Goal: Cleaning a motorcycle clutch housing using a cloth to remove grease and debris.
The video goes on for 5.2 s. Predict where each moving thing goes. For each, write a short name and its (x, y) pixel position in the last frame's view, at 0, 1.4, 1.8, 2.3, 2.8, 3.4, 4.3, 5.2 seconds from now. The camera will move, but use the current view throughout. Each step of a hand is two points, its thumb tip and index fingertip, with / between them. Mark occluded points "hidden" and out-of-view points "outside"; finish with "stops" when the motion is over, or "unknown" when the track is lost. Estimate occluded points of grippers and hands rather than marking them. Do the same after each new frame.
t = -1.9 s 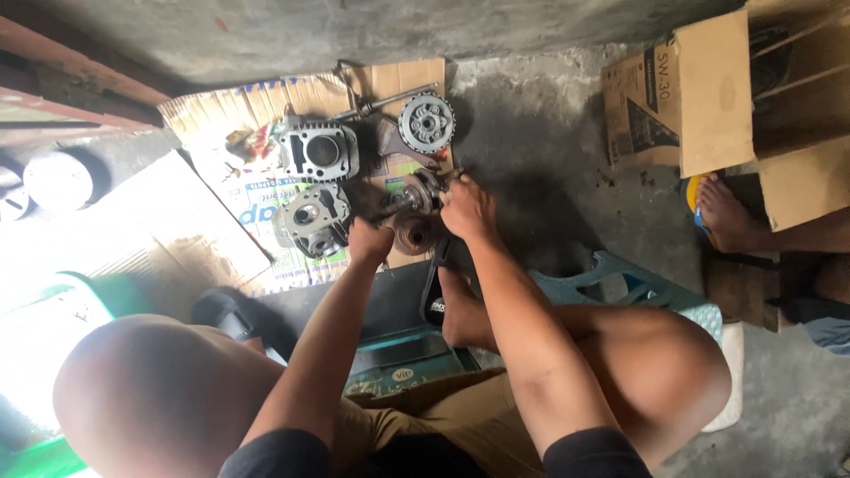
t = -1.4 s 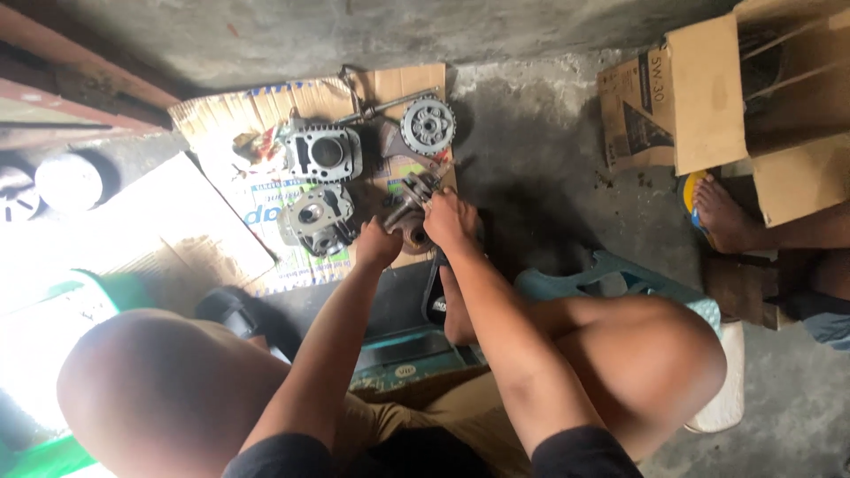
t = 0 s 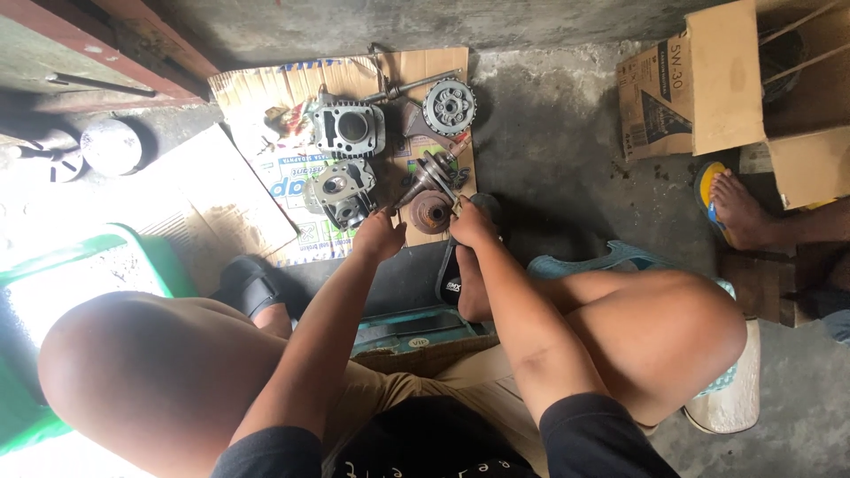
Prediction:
greasy beige cloth: hidden hidden (479, 174) (435, 177) (421, 182) (421, 153) (424, 140) (423, 166)
left hand: (403, 226)/(394, 218) (393, 218)/(385, 209) (392, 216)/(384, 208) (392, 211)/(382, 201) (393, 177)/(391, 186) (396, 170)/(399, 186) (361, 166)/(358, 166) (364, 195)/(344, 180)
right hand: (454, 213)/(464, 198) (453, 193)/(455, 192) (482, 179)/(491, 161) (438, 179)/(439, 177) (424, 169)/(419, 172) (405, 162)/(404, 140) (424, 127)/(434, 131) (427, 157)/(433, 157)

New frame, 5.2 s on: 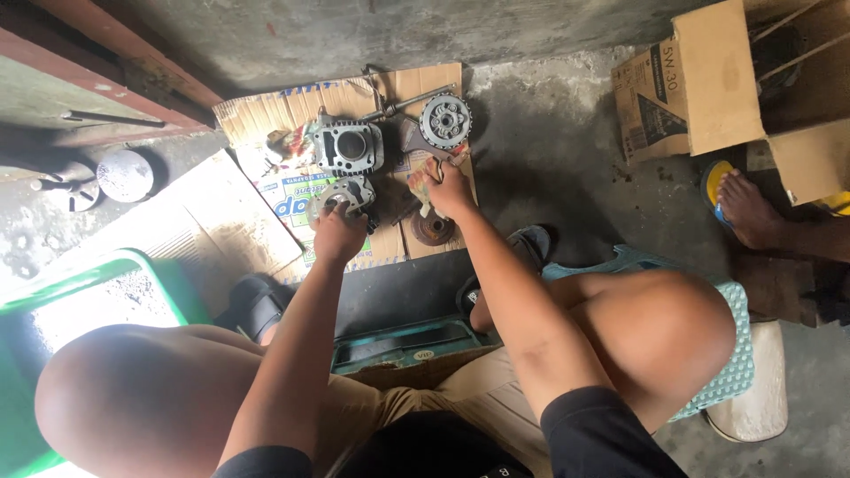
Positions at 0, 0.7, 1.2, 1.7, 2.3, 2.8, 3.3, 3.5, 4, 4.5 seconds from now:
round metal clutch hub: (445, 121) (445, 121) (445, 121) (445, 121) (445, 121) (447, 121) (448, 123) (446, 125) (448, 127) (399, 151)
greasy beige cloth: (422, 186) (423, 186) (423, 187) (422, 185) (427, 158) hidden hidden hidden hidden hidden
left hand: (366, 217)/(347, 204) (370, 231)/(353, 210) (372, 226)/(358, 205) (381, 219)/(370, 193) (390, 226)/(382, 196) (390, 222)/(382, 197) (390, 220)/(383, 195) (389, 218)/(380, 193) (388, 217)/(379, 193) (368, 153)/(360, 164)
right hand: (426, 177)/(432, 176) (428, 176)/(433, 175) (425, 177)/(436, 169) (426, 175)/(439, 164) (427, 144)/(443, 126) (432, 141)/(444, 129) (440, 134)/(449, 129) (439, 134)/(448, 130) (441, 137)/(451, 131) (406, 161)/(414, 151)

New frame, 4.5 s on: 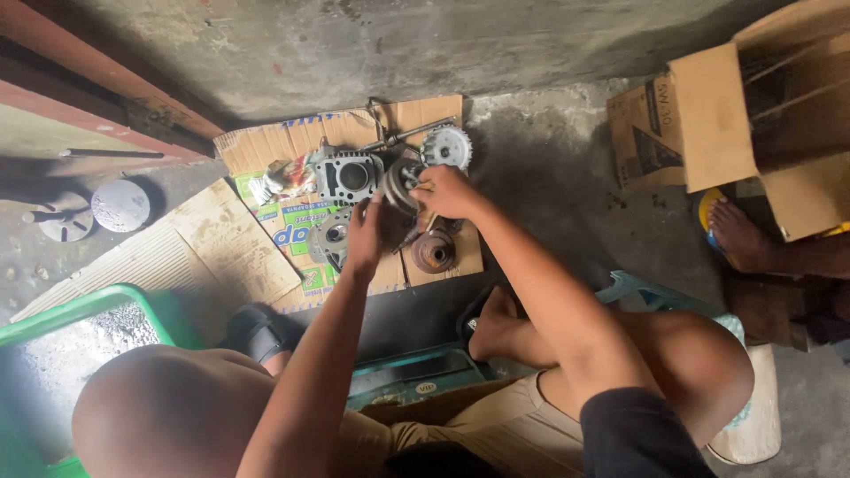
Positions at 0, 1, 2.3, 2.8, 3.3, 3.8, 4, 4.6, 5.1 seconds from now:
round metal clutch hub: (406, 185) (415, 142) (397, 171) (355, 170) (418, 206) (391, 189) (375, 177) (378, 177) (393, 188)
greasy beige cloth: hidden (404, 208) (403, 186) (373, 199) (460, 179) (453, 209) (433, 212) (397, 249) (423, 217)
left hand: (378, 193)/(368, 199) (355, 145)/(419, 115) (338, 169)/(384, 132) (315, 165)/(352, 143) (420, 198)/(420, 122) (308, 150)/(395, 126) (287, 156)/(365, 124) (299, 167)/(357, 132) (413, 192)/(376, 120)
right hand: (413, 196)/(421, 185) (397, 235)/(388, 193) (379, 262)/(382, 180) (358, 275)/(343, 202) (481, 191)/(443, 115) (467, 200)/(443, 132) (442, 214)/(422, 159) (390, 273)/(393, 248) (424, 251)/(411, 170)

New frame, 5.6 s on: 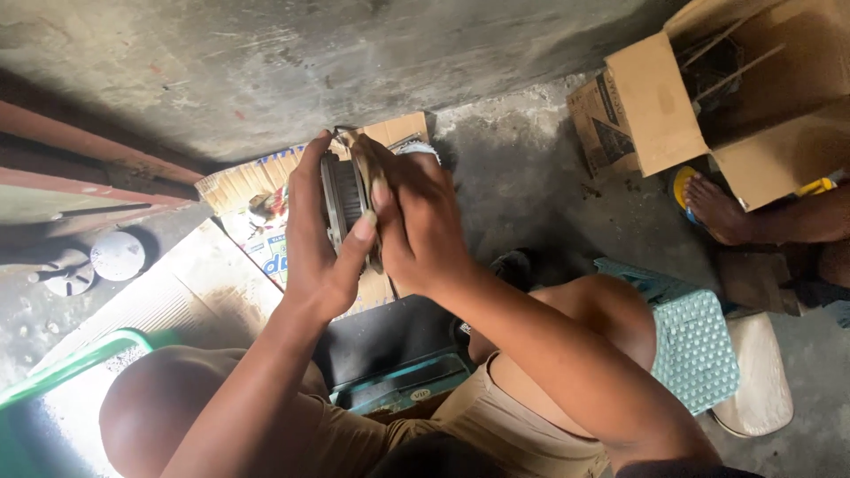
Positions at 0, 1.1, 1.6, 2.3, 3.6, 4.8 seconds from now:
round metal clutch hub: (347, 202) (326, 213) (345, 207) (339, 203) (330, 203) (320, 200)
greasy beige cloth: (365, 173) (356, 164) (353, 158) (348, 151) (342, 150) (338, 153)
left hand: (369, 217)/(320, 130) (249, 207)/(313, 127) (330, 231)/(299, 197) (309, 190)/(338, 153) (299, 197)/(319, 136) (288, 193)/(304, 133)
right hand: (372, 187)/(346, 145) (376, 210)/(359, 180) (366, 219)/(358, 166) (348, 228)/(347, 161) (337, 226)/(337, 172) (357, 203)/(336, 176)

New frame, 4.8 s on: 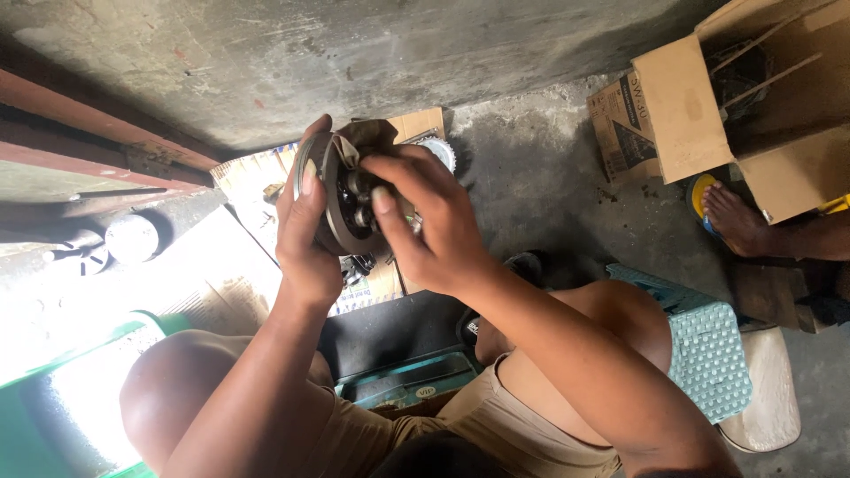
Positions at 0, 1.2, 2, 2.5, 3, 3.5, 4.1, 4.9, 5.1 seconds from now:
round metal clutch hub: (340, 191) (349, 202) (346, 203) (350, 200) (339, 194) (339, 192) (337, 190) (316, 182) (312, 181)
greasy beige cloth: (363, 143) (378, 158) (378, 160) (385, 151) (380, 149) (379, 147) (378, 147) (388, 166) (387, 168)
left hand: (310, 182)/(326, 122) (317, 195)/(347, 121) (313, 198)/(341, 122) (287, 194)/(335, 121) (282, 186)/(320, 118) (281, 188)/(311, 124) (279, 181)/(309, 120) (237, 168)/(298, 115) (227, 176)/(273, 127)
right hand: (380, 195)/(358, 167) (385, 207)/(361, 182) (399, 197)/(373, 185) (394, 193)/(379, 170) (384, 207)/(369, 170) (374, 212)/(364, 169) (380, 208)/(366, 166) (390, 207)/(381, 187) (384, 202)/(373, 188)

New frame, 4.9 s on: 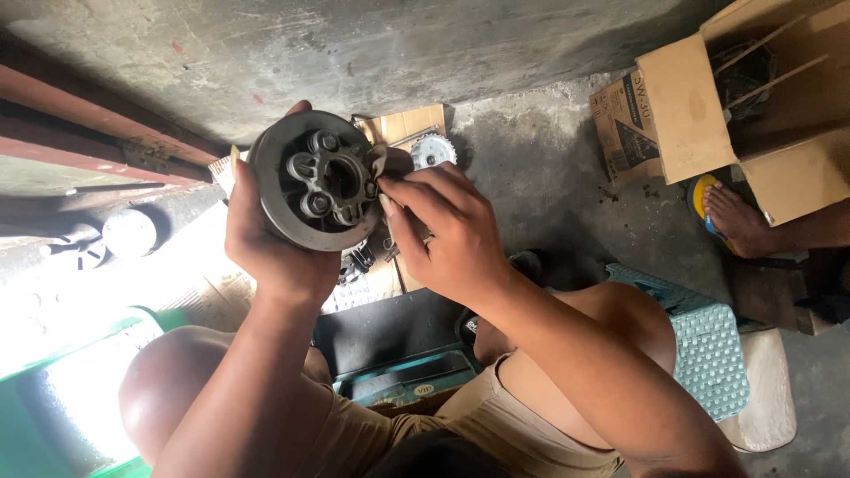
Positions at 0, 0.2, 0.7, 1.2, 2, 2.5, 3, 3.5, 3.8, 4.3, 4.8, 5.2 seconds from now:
round metal clutch hub: (317, 181) (313, 179) (320, 181) (313, 186) (321, 200) (328, 199) (326, 190) (373, 223) (333, 202) (350, 216) (362, 221) (360, 217)
greasy beige cloth: (389, 165) (389, 166) (366, 187) (368, 210) (362, 179) (391, 179) (353, 226) (417, 191) (389, 187) (395, 197) (428, 193) (400, 183)
left hand: (238, 166)/(299, 113) (227, 173)/(274, 124) (243, 168)/(292, 117) (222, 181)/(267, 129) (291, 213)/(320, 114) (245, 199)/(312, 119) (242, 190)/(290, 115) (346, 225)/(381, 137) (267, 196)/(318, 122) (324, 217)/(352, 124) (384, 267)/(353, 136) (382, 257)/(352, 138)
right hand: (391, 206)/(383, 186) (386, 201)/(374, 187) (373, 224)/(358, 215) (370, 235)/(363, 231) (373, 245)/(339, 193) (395, 209)/(378, 186) (360, 263)/(343, 244) (442, 163)/(412, 158) (407, 215)/(389, 205) (422, 185)/(397, 174) (447, 182)/(418, 162) (418, 217)/(391, 205)

